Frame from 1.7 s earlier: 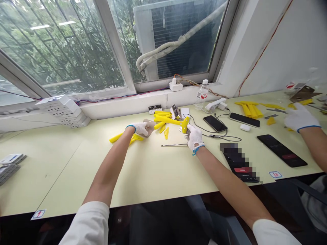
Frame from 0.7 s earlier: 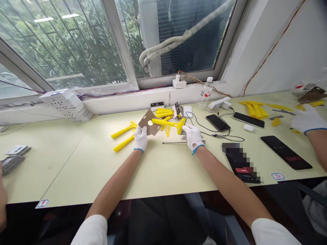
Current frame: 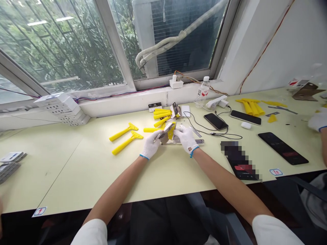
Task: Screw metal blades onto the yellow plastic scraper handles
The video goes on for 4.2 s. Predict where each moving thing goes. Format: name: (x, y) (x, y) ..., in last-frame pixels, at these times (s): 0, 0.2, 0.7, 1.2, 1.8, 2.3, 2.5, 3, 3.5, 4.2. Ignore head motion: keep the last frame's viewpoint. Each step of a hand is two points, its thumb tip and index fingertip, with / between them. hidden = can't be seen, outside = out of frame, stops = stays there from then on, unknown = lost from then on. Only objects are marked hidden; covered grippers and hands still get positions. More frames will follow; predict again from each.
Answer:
assembled yellow scraper: (159, 129) (159, 130) (146, 124) (162, 119) stops
cardboard packaging card: (167, 131) (170, 131) (160, 125) (174, 108) (170, 111) stops
yellow scraper handle: (127, 142) (127, 142) (127, 142) (127, 142) (127, 142) (140, 141) (145, 141) (147, 137) (152, 152) (152, 155)
metal scraper blade: hidden hidden (184, 128) (184, 128) (184, 128) (184, 128) (181, 130) (175, 126) (163, 134) (161, 138)
left hand: (161, 137)/(164, 132) (167, 143)/(169, 133) (159, 125)/(158, 125) (176, 111)/(173, 111) (144, 136)/(145, 130) (153, 141)/(154, 133) (157, 144)/(159, 134) (151, 138)/(154, 132) (161, 144)/(163, 142) (162, 145)/(163, 144)

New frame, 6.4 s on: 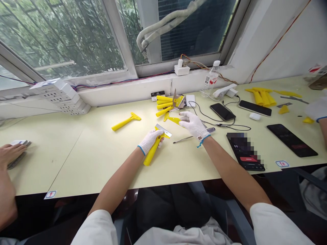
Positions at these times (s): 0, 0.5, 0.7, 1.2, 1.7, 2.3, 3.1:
metal scraper blade: (163, 131) (168, 134) (170, 136) stops
yellow plastic clamp plate: hidden (176, 123) (178, 126) (173, 140) (171, 141) stops
left hand: (165, 132)/(163, 136) (166, 141)/(167, 137) (166, 143)/(169, 140) (170, 147)/(172, 144) (171, 144)/(170, 146) (168, 140)/(169, 143) (170, 139)/(171, 144)

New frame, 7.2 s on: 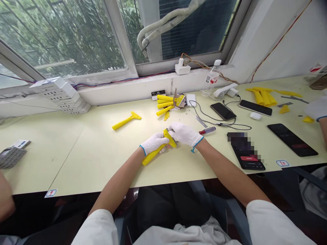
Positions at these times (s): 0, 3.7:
yellow scraper handle: (157, 150) (159, 139)
metal scraper blade: (172, 136) (163, 121)
yellow plastic clamp plate: (170, 139) (162, 125)
left hand: (171, 142)/(170, 144) (166, 135)/(165, 135)
right hand: (166, 135)/(168, 129) (181, 116)/(181, 116)

